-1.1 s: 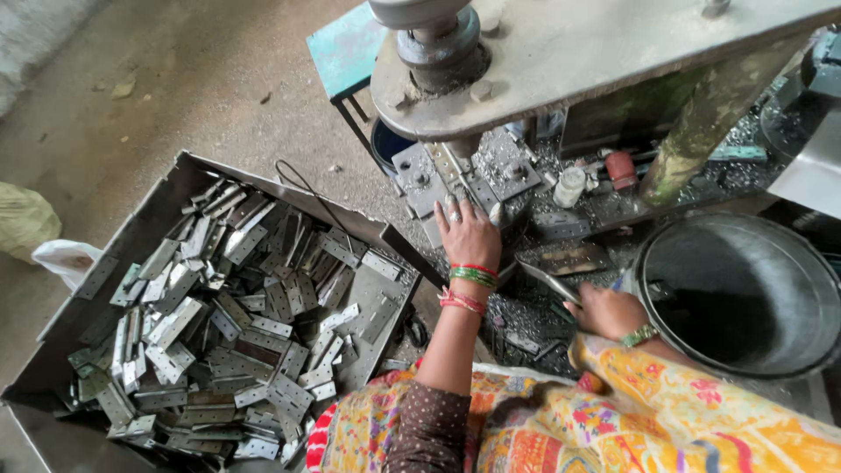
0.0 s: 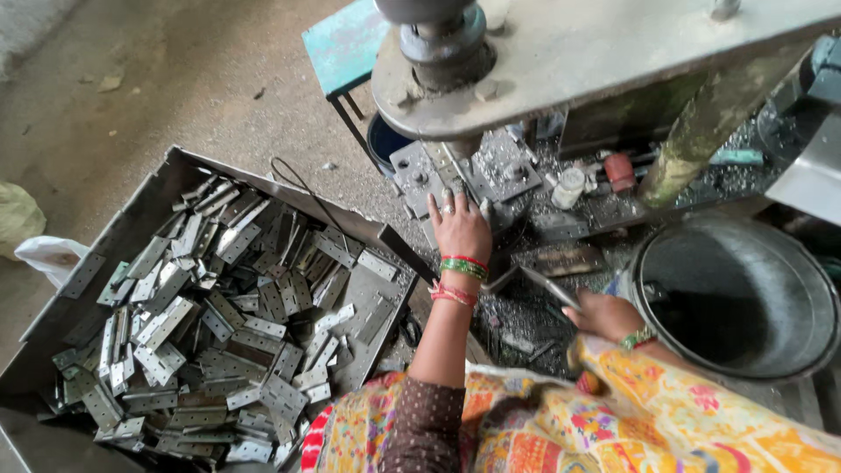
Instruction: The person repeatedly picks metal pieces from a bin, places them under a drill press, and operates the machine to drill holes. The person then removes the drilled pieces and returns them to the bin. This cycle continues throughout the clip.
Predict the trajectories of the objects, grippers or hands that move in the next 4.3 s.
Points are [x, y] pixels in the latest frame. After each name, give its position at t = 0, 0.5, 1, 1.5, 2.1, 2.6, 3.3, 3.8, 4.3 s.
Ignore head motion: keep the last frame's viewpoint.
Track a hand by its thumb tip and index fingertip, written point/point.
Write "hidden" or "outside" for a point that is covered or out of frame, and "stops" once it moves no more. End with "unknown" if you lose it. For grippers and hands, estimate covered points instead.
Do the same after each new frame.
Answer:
steel hinge with holes: [449, 173] [446, 182] [445, 170] [483, 225] [464, 203] [469, 201] [469, 191] [462, 185] [444, 174]
left hand: [485, 209]/[470, 208] [472, 209]/[465, 206] [466, 195]/[462, 194] [488, 248]/[484, 234] [475, 225]/[456, 200] [497, 223]/[478, 231] [492, 214]/[476, 215] [481, 213]/[475, 213] [471, 202]/[467, 199]
right hand: [564, 314]/[581, 308] [565, 320]/[582, 312] [563, 314]/[582, 307] [547, 291]/[570, 276] [551, 293]/[572, 281] [553, 299]/[572, 285] [561, 307]/[578, 303] [563, 309]/[582, 297] [562, 309]/[581, 297]

